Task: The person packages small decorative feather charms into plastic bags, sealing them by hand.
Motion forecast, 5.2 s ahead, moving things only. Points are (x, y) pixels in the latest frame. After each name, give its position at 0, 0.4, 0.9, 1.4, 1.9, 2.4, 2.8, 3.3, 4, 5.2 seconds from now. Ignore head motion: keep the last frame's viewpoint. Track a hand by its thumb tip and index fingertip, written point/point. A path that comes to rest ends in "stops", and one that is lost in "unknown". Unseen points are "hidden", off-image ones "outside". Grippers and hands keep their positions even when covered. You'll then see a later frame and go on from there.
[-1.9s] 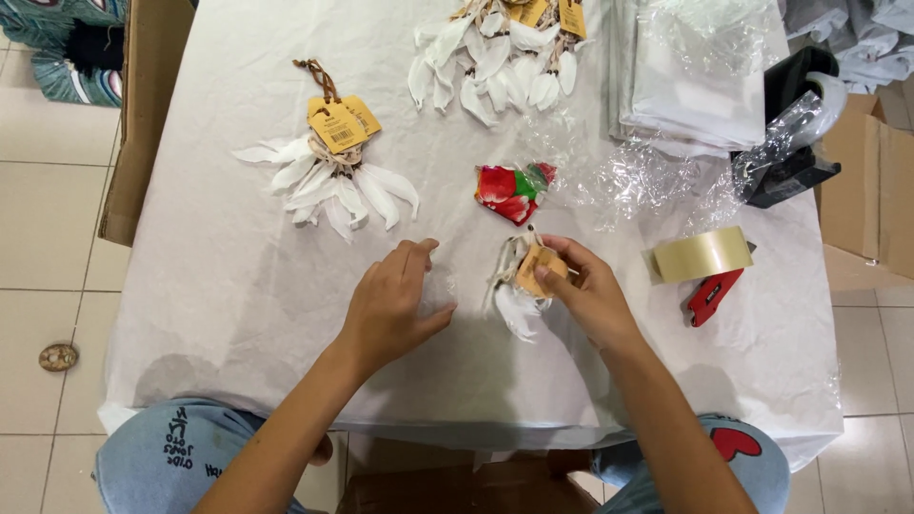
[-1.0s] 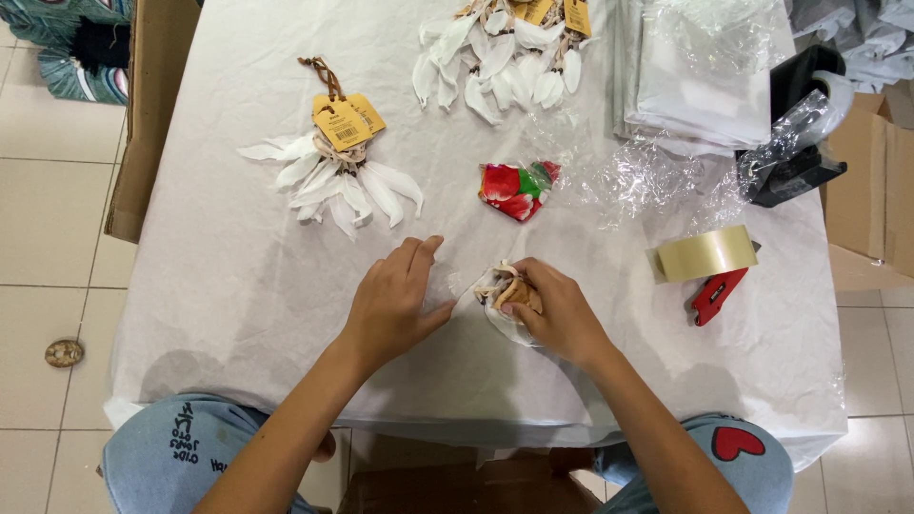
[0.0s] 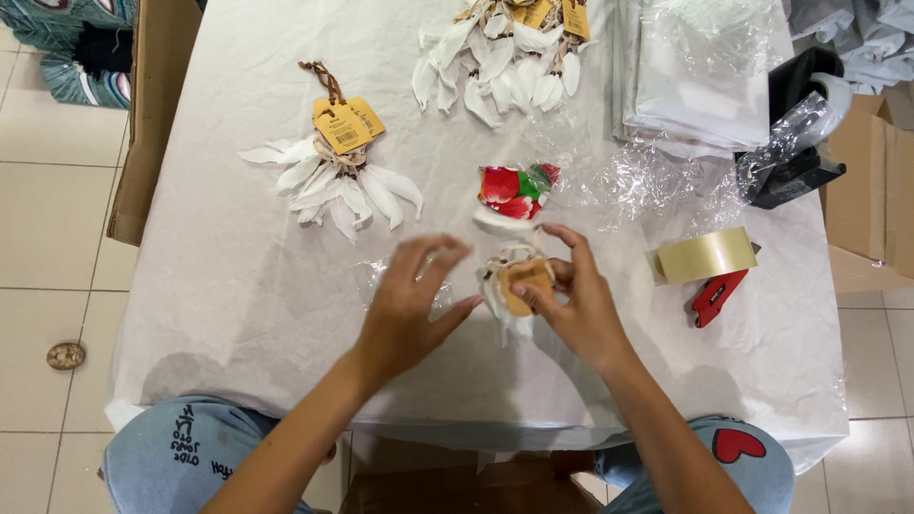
white feather charm with yellow tag: (520, 283) (504, 290) (505, 294) (505, 286) (516, 276) (498, 279) (475, 274) (502, 294) (502, 305) (584, 248)
small clear plastic bag: (397, 283) (397, 283) (397, 283) (397, 283) (397, 283) (397, 283) (397, 283) (397, 283) (397, 283) (427, 282)
left hand: (479, 297)/(470, 250) (480, 315)/(480, 304) (479, 300)/(480, 292) (482, 289)/(476, 270) (534, 353)/(539, 287) (471, 275)/(497, 301) (468, 267)/(475, 290) (479, 289)/(487, 313) (464, 282)/(468, 283) (431, 310)/(431, 264)
right hand: (510, 293)/(545, 226) (509, 284)/(511, 248) (559, 256)/(529, 260) (515, 291)/(514, 269) (519, 275)/(524, 263) (520, 289)/(511, 284) (518, 288)/(518, 258) (500, 279)/(511, 259) (501, 300)/(497, 274) (596, 234)/(598, 223)

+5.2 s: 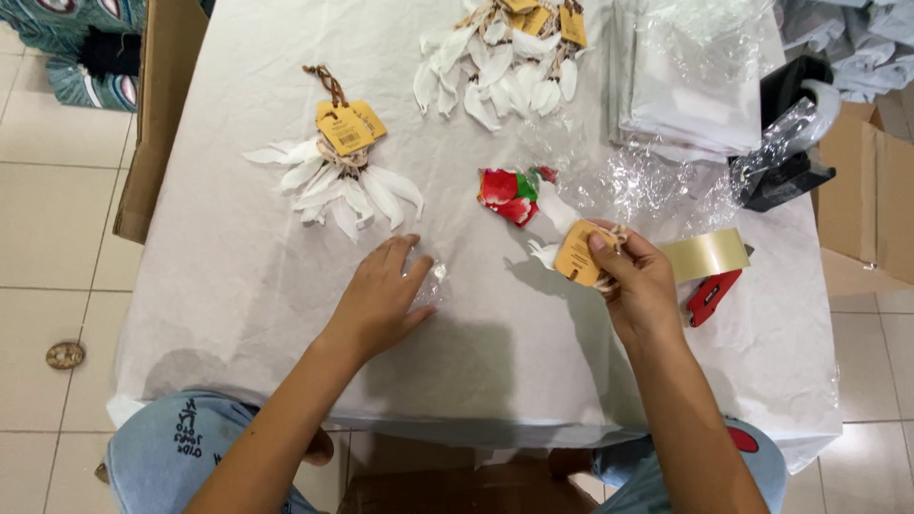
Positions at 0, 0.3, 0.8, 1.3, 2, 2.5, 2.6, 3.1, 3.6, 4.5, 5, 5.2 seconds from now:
white feather charm with yellow tag: (581, 253) (514, 288) (510, 304) (500, 301) (499, 304) (496, 298) (495, 298) (491, 302) (495, 295) (493, 292) (489, 300) (487, 303)
small clear plastic bag: (427, 284) (452, 292) (467, 306) (465, 309) (477, 316) (470, 305) (470, 306) (466, 309) (462, 306) (457, 298) (456, 310) (456, 313)
left hand: (430, 313)/(430, 267) (454, 319)/(450, 275) (457, 334)/(463, 276) (476, 340)/(477, 283) (473, 341)/(484, 280) (474, 336)/(474, 265) (476, 333)/(475, 265) (472, 338)/(480, 273) (475, 342)/(479, 265) (475, 314)/(481, 256) (465, 278)/(474, 274) (466, 280)/(480, 283)
right hand: (592, 240)/(595, 229) (516, 270)/(521, 255) (504, 296)/(507, 274) (492, 290)/(512, 272) (496, 299)/(504, 275) (499, 293)/(511, 268) (498, 292)/(514, 267) (491, 298)/(514, 277) (497, 290)/(519, 276) (496, 290)/(524, 284) (490, 299)/(500, 284) (488, 301)/(494, 288)

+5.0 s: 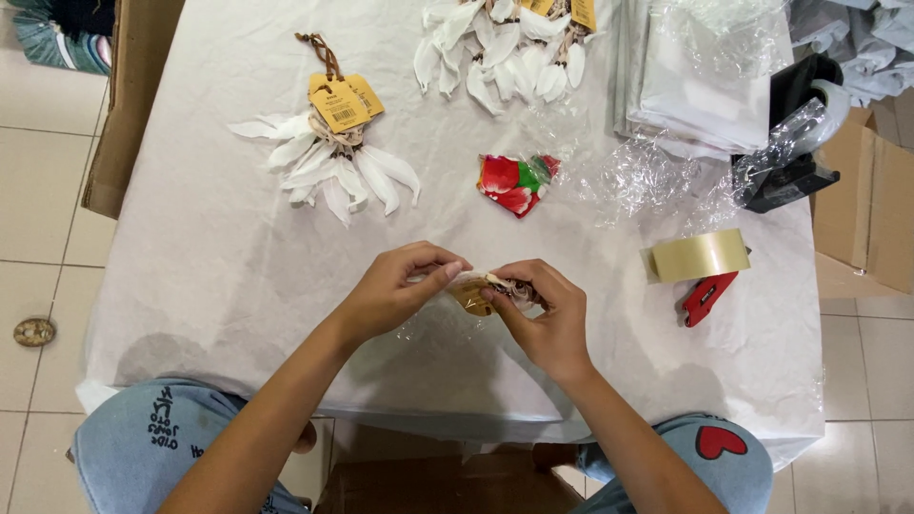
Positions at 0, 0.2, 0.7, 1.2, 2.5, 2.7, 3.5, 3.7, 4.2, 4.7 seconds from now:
white feather charm with yellow tag: (483, 293) (481, 296) (479, 301) (479, 299) (467, 308) (468, 306) (468, 309) (470, 308) (461, 311) (458, 318)
small clear plastic bag: (450, 306) (451, 309) (458, 307) (461, 305) (464, 312) (466, 310) (467, 312) (469, 311) (458, 316) (455, 320)
right hand: (483, 291)/(495, 276) (481, 293)/(489, 280) (478, 300)/(485, 285) (475, 297)/(492, 276) (480, 294)/(477, 277) (495, 288)/(479, 275) (480, 292)/(485, 266) (485, 290)/(481, 270) (478, 296)/(472, 287) (482, 295)/(466, 289)

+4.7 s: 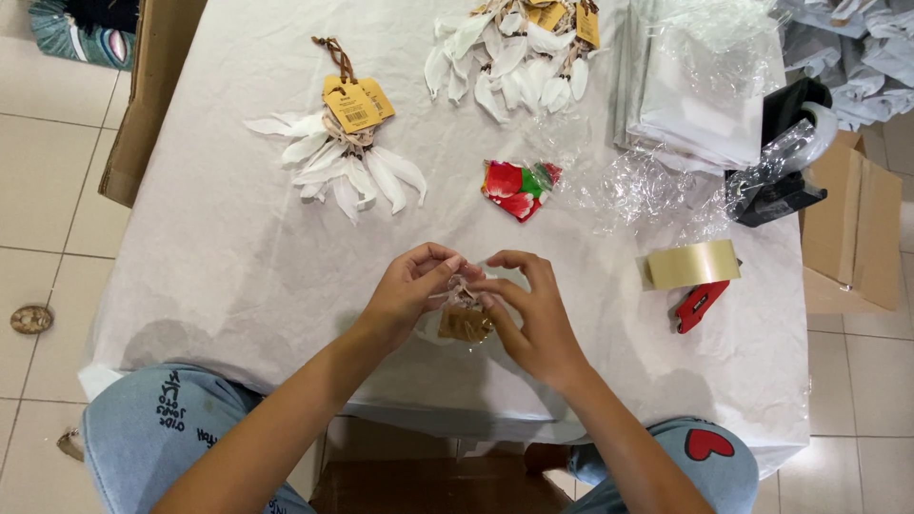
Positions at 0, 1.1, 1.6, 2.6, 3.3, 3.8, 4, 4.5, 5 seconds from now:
white feather charm with yellow tag: (464, 316) (472, 311) (468, 310) (467, 320) (468, 320) (485, 309) (482, 298) (482, 303) (484, 315)
small clear plastic bag: (461, 317) (470, 316) (467, 317) (467, 323) (470, 319) (485, 308) (484, 293) (484, 296) (491, 305)
left hand: (464, 256)/(468, 260) (460, 255)/(462, 259) (463, 257)/(465, 258) (475, 268)/(476, 271) (477, 261)/(478, 266) (495, 319)/(491, 281) (491, 308)/(493, 291) (497, 314)/(499, 289) (498, 345)/(513, 302)
right hand: (488, 293)/(473, 287) (488, 304)/(477, 304) (491, 299)/(476, 287) (478, 307)/(482, 312) (475, 319)/(471, 307) (491, 298)/(497, 293) (523, 276)/(517, 249) (519, 281)/(513, 271) (502, 316)/(504, 309)

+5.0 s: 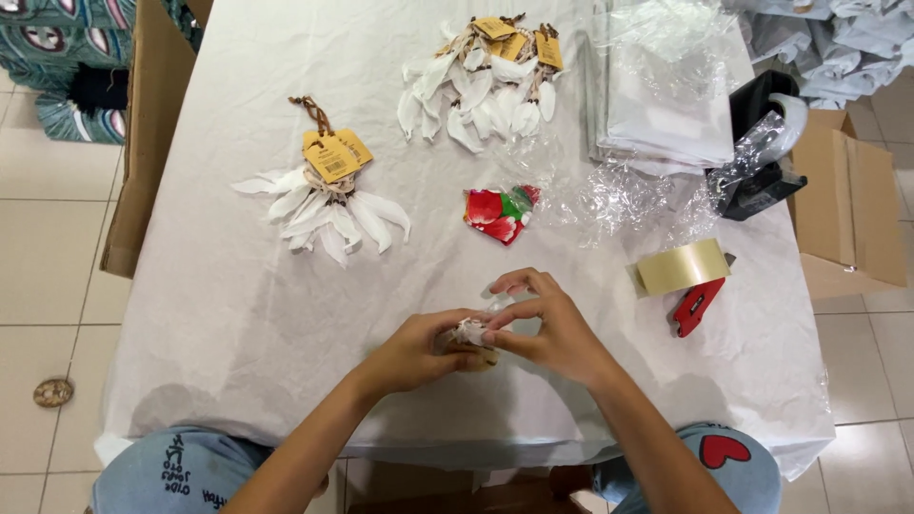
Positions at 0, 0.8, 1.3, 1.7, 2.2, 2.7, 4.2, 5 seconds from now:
white feather charm with yellow tag: (473, 341) (468, 349) (467, 353) (470, 346) (468, 339) (462, 324) (464, 339) (472, 350)
small clear plastic bag: (478, 331) (472, 338) (474, 341) (472, 341) (471, 332) (462, 318) (465, 332) (473, 342)
left hand: (490, 370)/(500, 325) (482, 342)/(490, 325) (483, 346)/(490, 331) (483, 334)/(491, 306) (479, 314)/(487, 311) (471, 296)/(467, 312) (463, 286)/(479, 293) (474, 303)/(497, 307)
right hand: (489, 341)/(490, 334) (515, 299)/(497, 294) (524, 325)/(515, 325) (492, 330)/(483, 312) (506, 293)/(498, 284) (498, 290)/(496, 276) (487, 298)/(483, 288) (487, 304)/(484, 297)

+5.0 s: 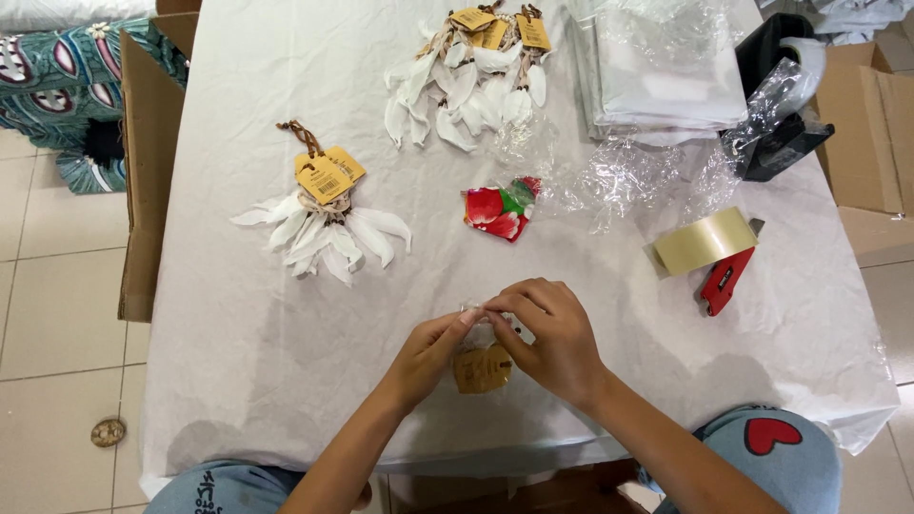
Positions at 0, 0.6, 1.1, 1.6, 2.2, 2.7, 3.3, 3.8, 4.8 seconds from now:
white feather charm with yellow tag: (481, 361) (483, 367) (475, 353) (474, 356) (461, 339) (465, 338) (471, 347) (474, 340) (484, 326)
small clear plastic bag: (481, 353) (486, 356) (477, 342) (477, 344) (459, 329) (465, 328) (471, 341) (474, 330) (482, 325)
left hand: (477, 312)/(503, 312) (490, 333)/(502, 329) (477, 318)/(493, 310) (480, 323)/(491, 317) (456, 299)/(470, 297) (461, 301)/(478, 297) (455, 299)/(481, 300) (446, 296)/(473, 293) (450, 297)/(454, 281)
right hand: (491, 312)/(486, 305) (504, 299)/(495, 297) (514, 296)/(513, 278) (509, 299)/(517, 298) (507, 288)/(500, 279) (478, 321)/(479, 296) (482, 329)/(483, 319) (490, 304)/(511, 270) (493, 295)/(492, 284)

